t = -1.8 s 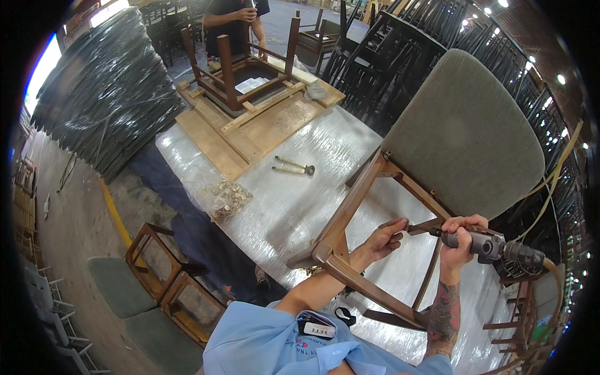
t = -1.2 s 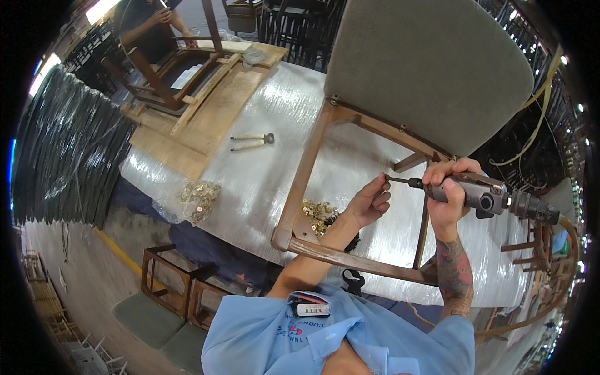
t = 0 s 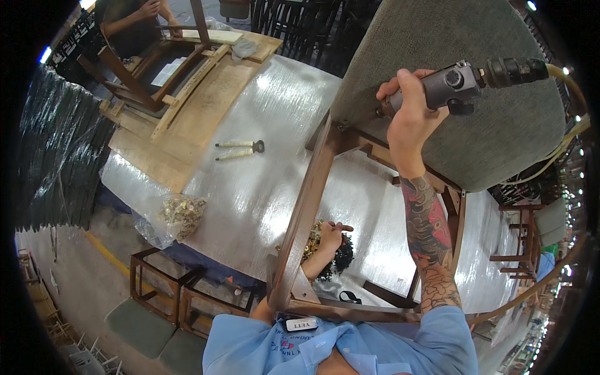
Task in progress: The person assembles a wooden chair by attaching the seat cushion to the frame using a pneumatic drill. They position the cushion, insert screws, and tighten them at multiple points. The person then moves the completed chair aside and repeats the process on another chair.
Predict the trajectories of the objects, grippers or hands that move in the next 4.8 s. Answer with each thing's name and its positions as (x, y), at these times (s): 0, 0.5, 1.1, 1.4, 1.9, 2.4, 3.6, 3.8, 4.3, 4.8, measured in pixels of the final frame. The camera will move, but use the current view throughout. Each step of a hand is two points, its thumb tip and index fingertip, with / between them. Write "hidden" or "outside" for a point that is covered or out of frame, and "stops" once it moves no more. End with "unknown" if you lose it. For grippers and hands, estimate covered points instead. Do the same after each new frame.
grey pneumatic drill: (448, 86) (457, 148) (435, 103) (441, 100) (496, 194) (488, 240) (515, 158) (507, 151) (487, 133) (538, 207)
small black screw: hidden hidden hidden hidden (360, 192) (381, 205) hidden hidden hidden hidden
left hand: (340, 222)/(338, 223) (339, 218)/(340, 220) (350, 219)/(351, 219) (349, 211)/(352, 210) (354, 192)/(360, 195) (373, 203)/(376, 206) (370, 227)/(374, 233) (364, 226)/(368, 232) (358, 234)/(360, 239) (319, 236)/(323, 240)
right hand: (405, 72)/(414, 74) (420, 117)/(435, 102) (404, 94)/(413, 83) (400, 83)/(408, 76) (444, 163)/(451, 147) (455, 215)/(464, 200) (478, 125)/(478, 131) (470, 121)/(471, 127) (448, 116)/(448, 123) (510, 170)/(509, 163)

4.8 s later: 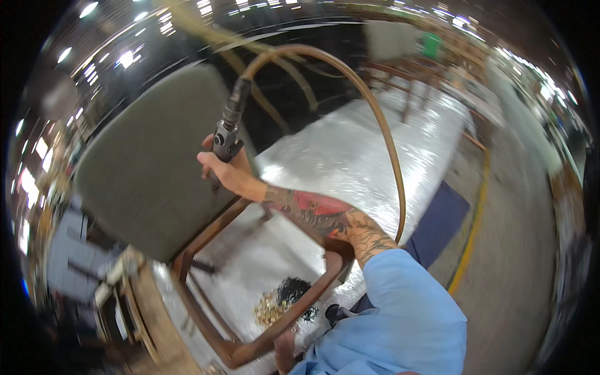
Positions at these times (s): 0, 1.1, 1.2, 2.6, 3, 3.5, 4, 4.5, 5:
wooden chair with grey-green backrest: (208, 225) (226, 218) (222, 218) (133, 256) hidden hidden hidden hidden hidden
grey pneumatic drill: (226, 139) (352, 232) stops
left hand: (269, 298)/(275, 297) (221, 332)/(221, 327) (219, 333)/(219, 328) (103, 348)/(106, 350) (296, 321)/(292, 320) (382, 234)/(380, 236) (418, 166)/(417, 168) (403, 90)/(401, 95) (401, 82)/(398, 81)
right hand: (211, 154)/(214, 147) (316, 216)/(318, 222) (313, 216)/(316, 221) (334, 307)/(335, 303) (440, 321)/(441, 321) (430, 307)/(429, 308) (470, 249)/(468, 251) (452, 100)/(454, 101) (428, 71)/(431, 70)

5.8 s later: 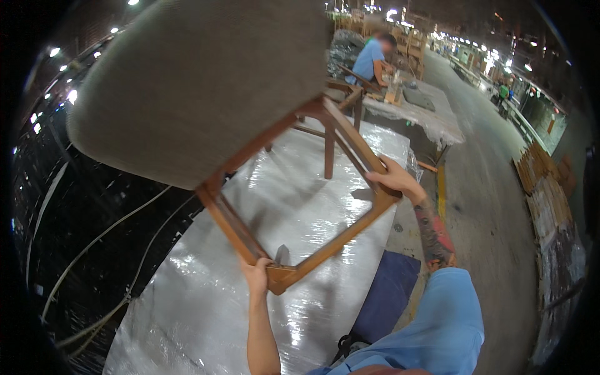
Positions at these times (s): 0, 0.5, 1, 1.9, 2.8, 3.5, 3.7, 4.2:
wooden chair with grey-green backrest: (261, 141) (261, 319) hidden hidden hidden hidden hidden hidden
left hand: (263, 258)/(253, 248) outside/(209, 374) unknown
right hand: (369, 171)/(372, 160) (382, 318)/(373, 310) outside unknown

